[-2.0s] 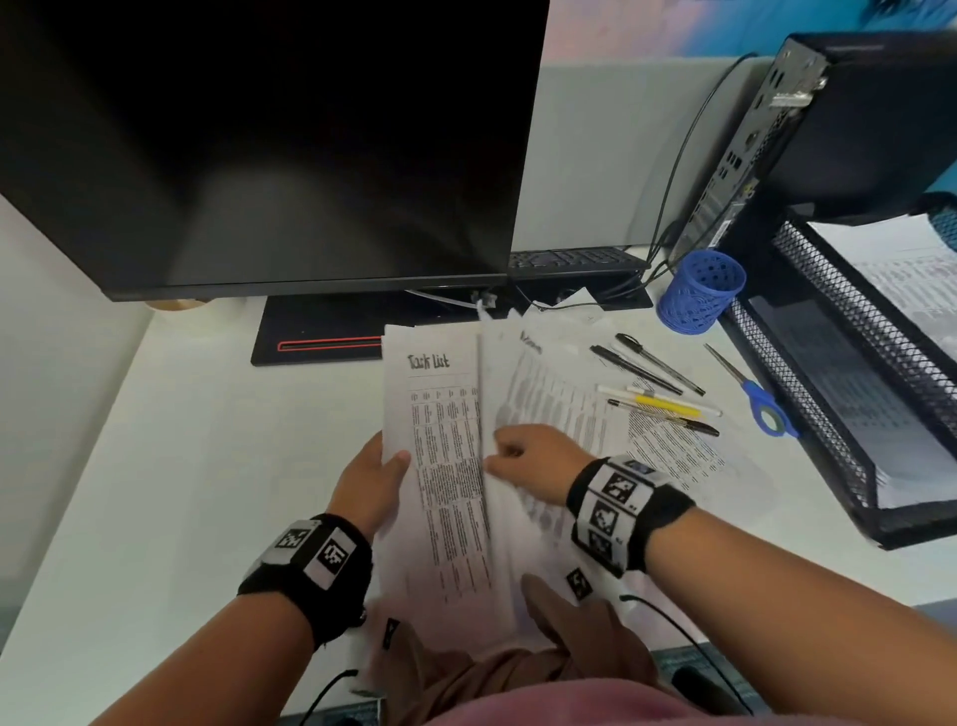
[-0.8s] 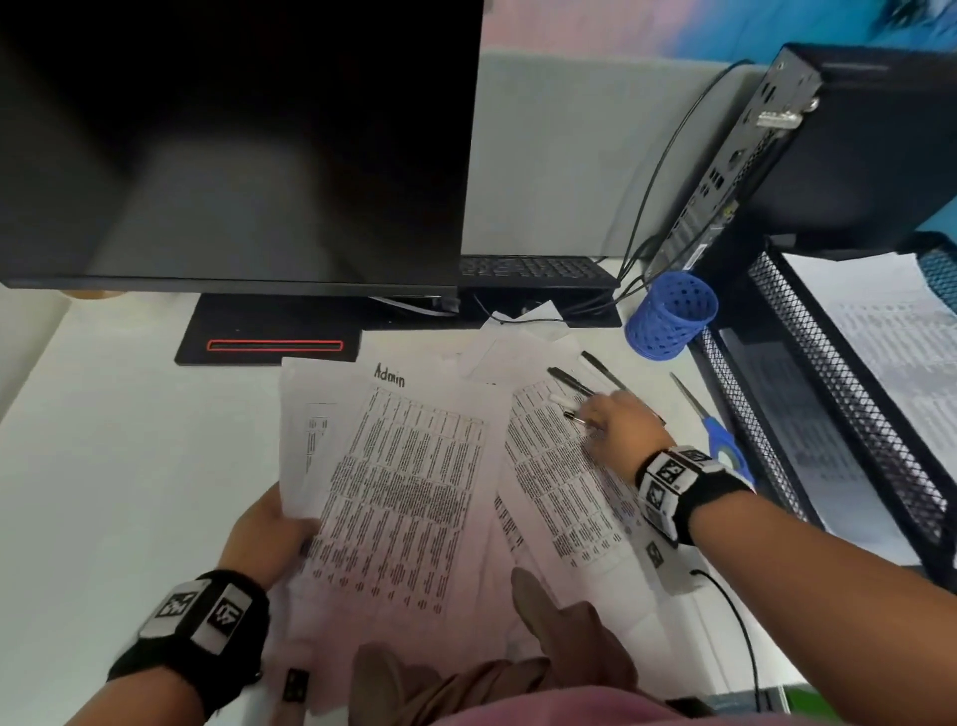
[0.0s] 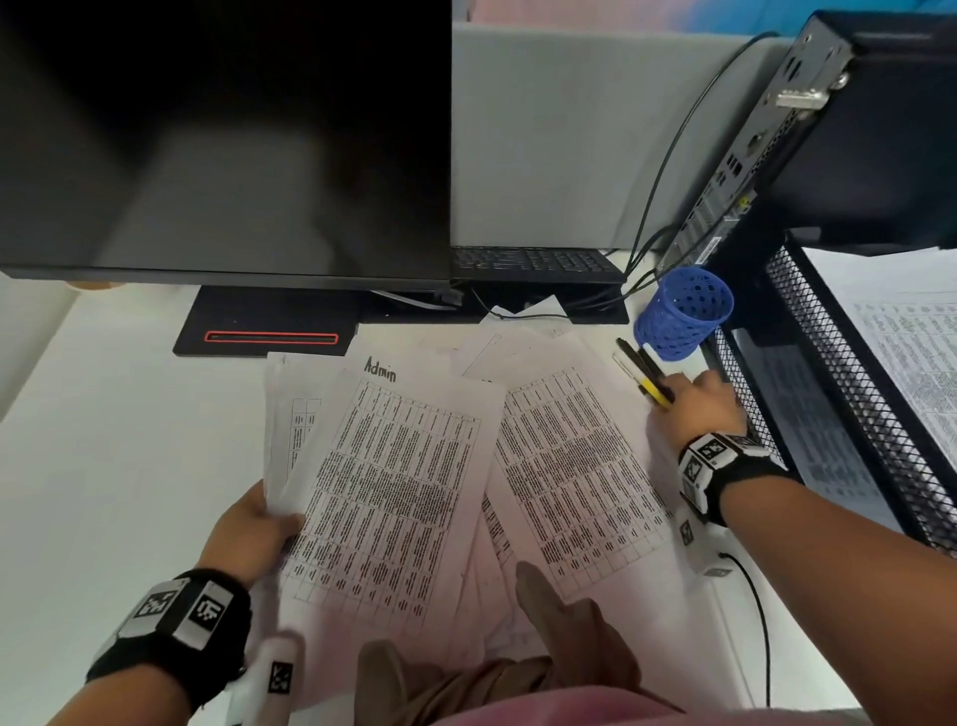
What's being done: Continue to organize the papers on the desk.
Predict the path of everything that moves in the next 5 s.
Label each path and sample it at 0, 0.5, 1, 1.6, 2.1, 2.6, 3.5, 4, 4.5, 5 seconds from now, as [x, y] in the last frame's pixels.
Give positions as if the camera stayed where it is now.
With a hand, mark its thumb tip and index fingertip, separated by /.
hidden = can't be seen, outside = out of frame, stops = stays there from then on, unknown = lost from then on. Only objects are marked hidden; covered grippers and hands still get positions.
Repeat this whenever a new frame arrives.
stack of printed papers (Task list / Admin): [392, 491] [364, 474] [272, 474] [350, 474] [327, 533] [336, 536] [379, 489] [311, 453] [293, 450] [317, 448]
bunch of black and yellow pens: [650, 380] [661, 407] stops
left hand: [295, 524]/[297, 509] [276, 511]/[276, 496] [172, 513]/[174, 501] [243, 518]/[258, 486] [257, 542]/[249, 523] [260, 545]/[252, 529] [247, 451]/[254, 434] [218, 387]/[171, 343] [206, 474]/[246, 342] [249, 442]/[261, 377]
right hand: [663, 407]/[667, 386] [563, 471]/[586, 436] [581, 474]/[597, 463] [432, 482]/[442, 451] [507, 483]/[538, 456] [549, 490]/[564, 504] [493, 409]/[498, 415] [433, 380]/[437, 343] [424, 333]/[515, 225] [457, 302]/[466, 235]

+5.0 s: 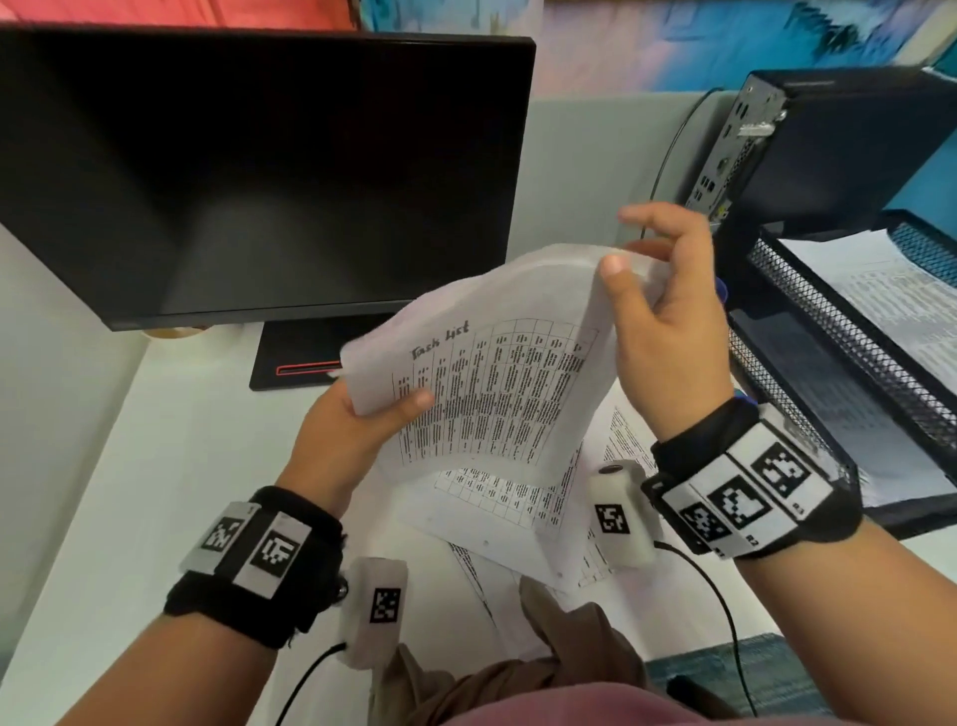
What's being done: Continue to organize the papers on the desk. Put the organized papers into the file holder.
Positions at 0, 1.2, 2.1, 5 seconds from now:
stack of printed papers (Task list / Admin): [493, 389] [482, 389] hidden [835, 402]
left hand: [431, 398]/[418, 355] [405, 411]/[399, 379] unknown
right hand: [605, 259]/[612, 212] [581, 407]/[565, 400] unknown

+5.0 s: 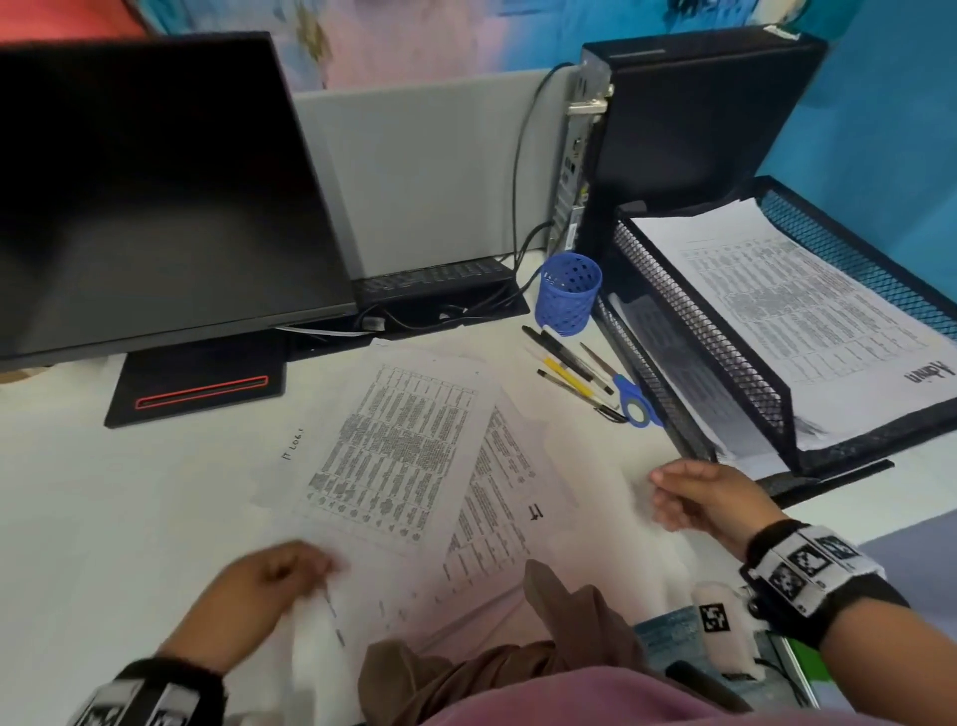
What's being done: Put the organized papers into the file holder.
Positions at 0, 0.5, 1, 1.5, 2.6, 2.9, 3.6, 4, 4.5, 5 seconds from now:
stack of printed papers (IT logs / HR): [407, 457] [400, 459] [346, 492] [357, 533] [371, 568] [356, 519] [331, 496] [344, 540] [350, 563] [338, 548]

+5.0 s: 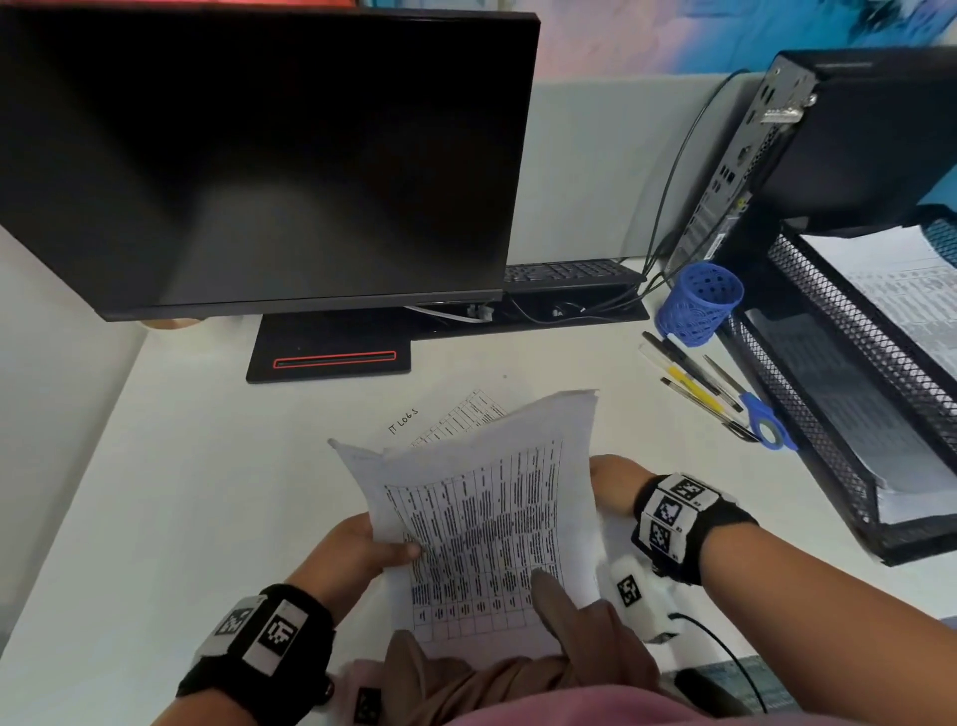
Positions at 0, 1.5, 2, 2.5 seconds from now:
stack of printed papers (IT logs / HR): [481, 527] [514, 371] stops
left hand: [427, 570]/[440, 525] [469, 387]/[390, 292] [424, 366]/[414, 337] [421, 366]/[421, 339]
right hand: [576, 482]/[577, 489] [592, 331]/[620, 281] [621, 268]/[643, 194] [611, 340]/[604, 301]

